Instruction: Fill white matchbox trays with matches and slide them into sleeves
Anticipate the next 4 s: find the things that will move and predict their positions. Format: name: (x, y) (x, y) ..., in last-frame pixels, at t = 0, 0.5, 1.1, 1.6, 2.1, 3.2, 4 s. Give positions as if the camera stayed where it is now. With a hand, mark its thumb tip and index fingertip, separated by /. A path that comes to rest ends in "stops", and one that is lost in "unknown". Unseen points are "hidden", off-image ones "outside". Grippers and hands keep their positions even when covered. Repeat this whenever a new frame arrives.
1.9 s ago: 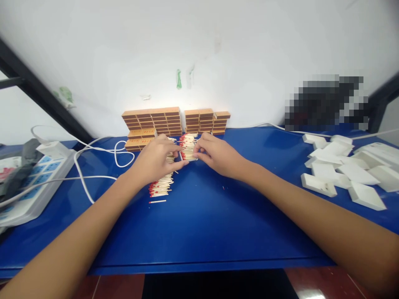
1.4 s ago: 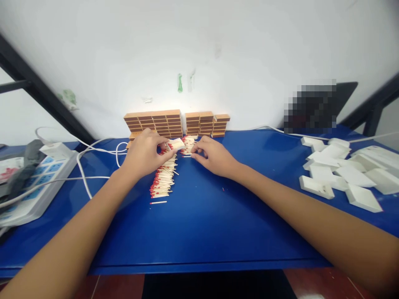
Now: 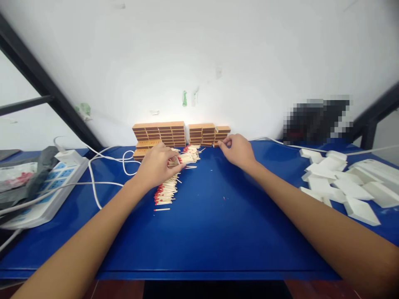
orange matchbox sleeve: (223, 129) (223, 129) (223, 129) (223, 129) (201, 143) (200, 146) (190, 157)
left hand: (184, 165)/(179, 162) (191, 168)/(185, 161) (187, 165)/(183, 160) (186, 164)/(182, 160) (186, 161)/(181, 155) (187, 161)/(185, 152) (194, 168)/(186, 155)
right hand: (219, 143)/(222, 146) (219, 143)/(225, 148) (232, 130)/(233, 138) (228, 128)/(232, 134) (208, 141)/(211, 148) (204, 146)/(206, 145) (193, 156)/(184, 157)

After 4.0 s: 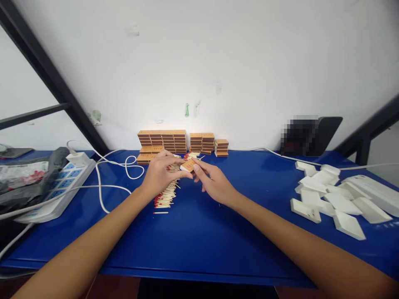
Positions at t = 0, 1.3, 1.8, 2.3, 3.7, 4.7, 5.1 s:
orange matchbox sleeve: (190, 165) (144, 146) stops
white matchbox tray: (305, 168) (305, 168) (306, 167) (271, 150) (180, 159) stops
left hand: (192, 175)/(186, 163) (145, 147)/(140, 142) (180, 162)/(181, 156) (186, 167)/(186, 162) (179, 166)/(176, 156) (181, 161)/(173, 153) (183, 162)/(174, 155)
right hand: (192, 164)/(184, 164) (231, 145)/(233, 150) (295, 158)/(311, 161) (267, 153)/(273, 156) (197, 173)/(198, 175) (199, 164)/(199, 166) (198, 169)/(199, 172)

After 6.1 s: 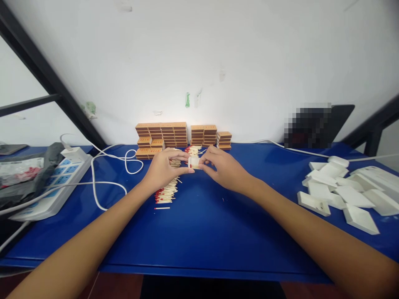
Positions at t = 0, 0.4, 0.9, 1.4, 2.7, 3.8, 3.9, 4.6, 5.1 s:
white matchbox tray: (195, 163) (182, 150) (182, 150) (182, 154) (181, 149) (193, 162) (194, 163) (182, 151) (183, 153)
left hand: (195, 171)/(191, 158) (184, 156)/(175, 148) (184, 157)/(176, 148) (182, 160)/(177, 151) (184, 155)/(175, 147) (192, 168)/(188, 158) (194, 170)/(189, 159) (182, 158)/(176, 151) (183, 159)/(178, 152)
right hand: (202, 165)/(201, 167) (200, 165)/(200, 166) (197, 166)/(197, 167) (200, 164)/(201, 167) (193, 166)/(191, 168) (200, 158)/(200, 161) (198, 160)/(198, 162) (198, 163)/(199, 167) (198, 164)/(199, 166)

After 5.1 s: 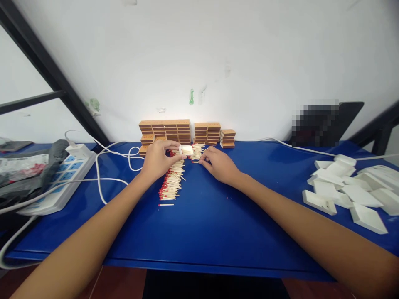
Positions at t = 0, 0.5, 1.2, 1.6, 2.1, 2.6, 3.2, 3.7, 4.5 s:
white matchbox tray: (186, 150) (196, 159) (186, 149) (186, 149) (186, 150) (186, 149) (198, 161) (198, 161) (188, 150)
red-tipped matchstick: hidden hidden hidden hidden (197, 165) (195, 164) (197, 157) (198, 159) hidden
left hand: (186, 157)/(181, 149) (196, 165)/(191, 155) (186, 156)/(180, 147) (186, 155)/(180, 147) (187, 156)/(181, 148) (187, 156)/(181, 148) (198, 169)/(194, 157) (198, 168)/(194, 157) (187, 156)/(182, 147)

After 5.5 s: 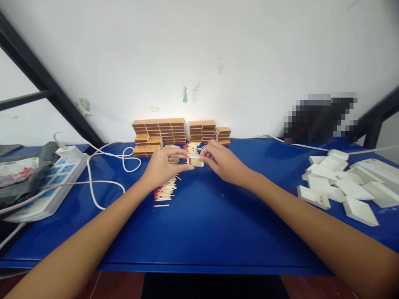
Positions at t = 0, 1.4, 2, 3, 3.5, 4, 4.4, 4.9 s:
white matchbox tray: (195, 161) (189, 156) (184, 149) (181, 147) (179, 146) (180, 147) (185, 152) (183, 150)
left hand: (195, 167)/(189, 156) (188, 164)/(184, 153) (188, 156)/(179, 148) (185, 154)/(176, 147) (182, 151)/(174, 146) (183, 153)/(174, 147) (186, 157)/(179, 150) (186, 156)/(177, 149)
right hand: (201, 158)/(203, 160) (198, 157)/(200, 159) (202, 150)/(203, 152) (203, 149)/(205, 157) (198, 153)/(200, 159) (199, 153)/(202, 160) (195, 149)/(195, 152) (195, 147)/(193, 150)

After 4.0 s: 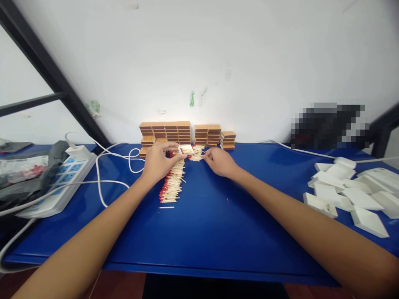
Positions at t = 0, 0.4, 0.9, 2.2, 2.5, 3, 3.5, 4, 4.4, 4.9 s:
white matchbox tray: (186, 149) (191, 155) (189, 153) (187, 153) (194, 157) (200, 161) (200, 160) (191, 152) (190, 151) (197, 157)
red-tipped matchstick: hidden hidden hidden hidden hidden hidden hidden (195, 165) (196, 167) (198, 156)
left hand: (189, 155)/(180, 149) (192, 160)/(185, 153) (192, 158)/(183, 151) (188, 159)/(181, 151) (195, 164)/(189, 154) (201, 167)/(194, 157) (201, 168)/(194, 157) (194, 159)/(185, 150) (192, 158)/(184, 150) (200, 166)/(192, 155)
right hand: (204, 156)/(207, 163) (201, 152)/(200, 155) (200, 150)/(199, 153) (204, 158)/(207, 160) (208, 157)/(211, 159) (206, 157)/(208, 159) (206, 158)/(208, 159) (205, 158)/(205, 160) (199, 165)/(200, 167) (201, 158)/(202, 160)

